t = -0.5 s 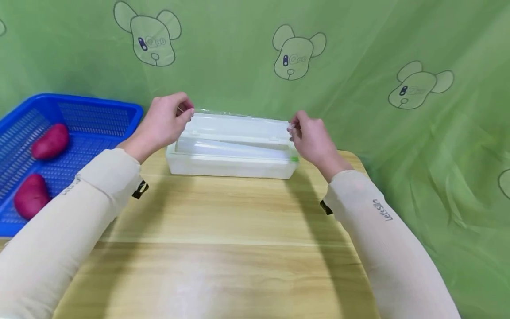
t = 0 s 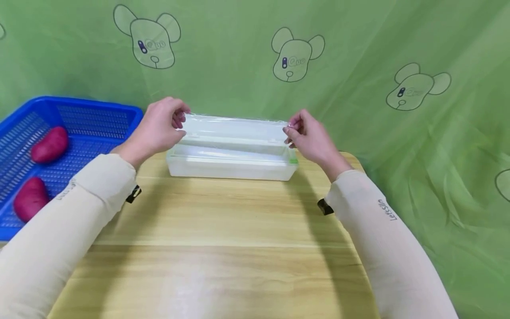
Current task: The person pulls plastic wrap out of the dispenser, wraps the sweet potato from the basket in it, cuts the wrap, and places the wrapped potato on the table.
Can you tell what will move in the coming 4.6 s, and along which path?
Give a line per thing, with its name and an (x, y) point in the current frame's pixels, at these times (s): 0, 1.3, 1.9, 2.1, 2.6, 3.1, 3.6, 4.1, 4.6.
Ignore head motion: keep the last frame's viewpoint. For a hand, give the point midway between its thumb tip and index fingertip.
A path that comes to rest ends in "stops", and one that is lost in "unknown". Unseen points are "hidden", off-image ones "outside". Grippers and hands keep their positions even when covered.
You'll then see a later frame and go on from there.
clear plastic wrap: (235, 136) (232, 145) (231, 144) (231, 143) (230, 142) (231, 146) (234, 144) (233, 133) (233, 135)
left hand: (201, 124) (205, 141) (200, 137) (200, 138) (198, 133) (198, 127) (194, 131) (190, 120) (189, 124)
right hand: (298, 129) (294, 141) (294, 143) (295, 143) (294, 140) (294, 147) (297, 142) (304, 130) (304, 130)

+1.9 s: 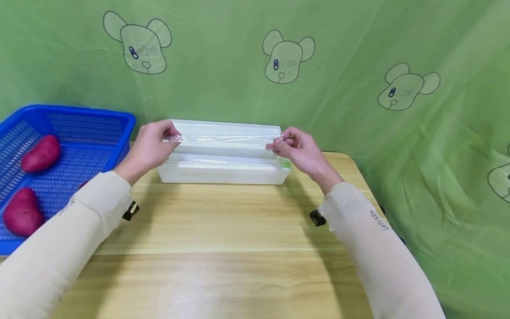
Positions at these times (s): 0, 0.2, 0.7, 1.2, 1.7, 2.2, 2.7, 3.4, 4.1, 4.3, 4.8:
clear plastic wrap: (225, 146) (225, 145) (224, 145) (225, 148) (227, 146) (226, 135) (226, 137) (226, 134) (225, 128) stops
left hand: (194, 140) (194, 141) (192, 137) (192, 131) (187, 134) (183, 123) (182, 127) (180, 125) (177, 119) stops
right hand: (288, 144) (288, 144) (288, 141) (288, 148) (291, 142) (297, 130) (297, 130) (296, 127) (298, 121) (300, 118) (303, 123)

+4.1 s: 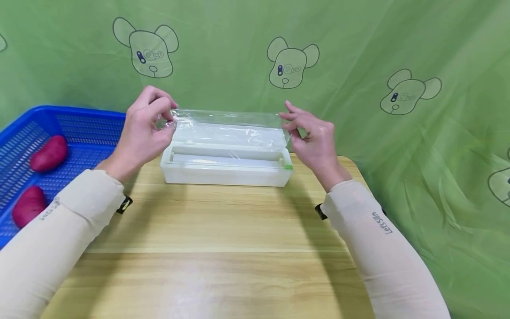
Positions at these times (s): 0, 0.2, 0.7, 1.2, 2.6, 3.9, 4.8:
clear plastic wrap: (229, 132) (229, 129) (229, 133) (227, 173) (223, 213) (227, 219) (226, 222)
left hand: (184, 122) (183, 119) (181, 123) (180, 169) (183, 239) (194, 225) (186, 238)
right hand: (301, 125) (303, 123) (306, 128) (304, 178) (304, 217) (287, 231) (291, 234)

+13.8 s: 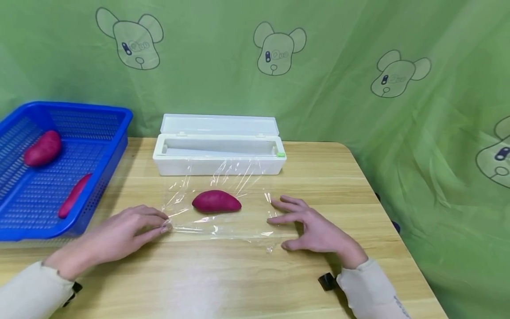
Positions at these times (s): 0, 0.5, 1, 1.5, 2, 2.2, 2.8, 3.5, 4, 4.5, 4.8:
clear plastic wrap: (221, 206) (219, 202) (220, 194) (217, 191) (215, 191) (215, 192) (218, 192) (214, 188) (216, 179) stops
purple sweet potato: (216, 202) (216, 202) (216, 202) (216, 202) (216, 202) (216, 202) (216, 202) (216, 196) (218, 184) (216, 176) (215, 179)
left hand: (183, 227) (179, 218) (178, 209) (180, 195) (177, 190) (172, 186) (178, 199) (186, 202) (184, 183) (182, 172) (184, 172)
right hand: (288, 231) (286, 237) (290, 218) (285, 199) (281, 200) (280, 202) (283, 196) (268, 198) (273, 179) (273, 170) (274, 177)

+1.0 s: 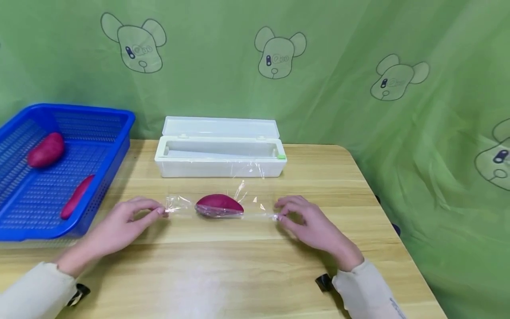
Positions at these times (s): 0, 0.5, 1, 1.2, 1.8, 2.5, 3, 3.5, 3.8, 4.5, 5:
clear plastic wrap: (221, 196) (218, 192) (216, 193) (216, 193) (219, 193) (215, 190) (217, 180) (216, 175) (217, 177) (219, 178) (219, 181)
purple sweet potato: (219, 206) (219, 206) (219, 206) (219, 206) (219, 206) (217, 198) (218, 186) (217, 178) (216, 180) (221, 183) (222, 184)
left hand: (180, 210) (181, 196) (178, 191) (173, 188) (179, 201) (187, 203) (186, 184) (184, 174) (186, 173) (185, 173) (195, 192)
right hand: (290, 219) (286, 201) (281, 202) (280, 203) (284, 198) (269, 200) (273, 181) (274, 172) (274, 178) (279, 176) (274, 179)

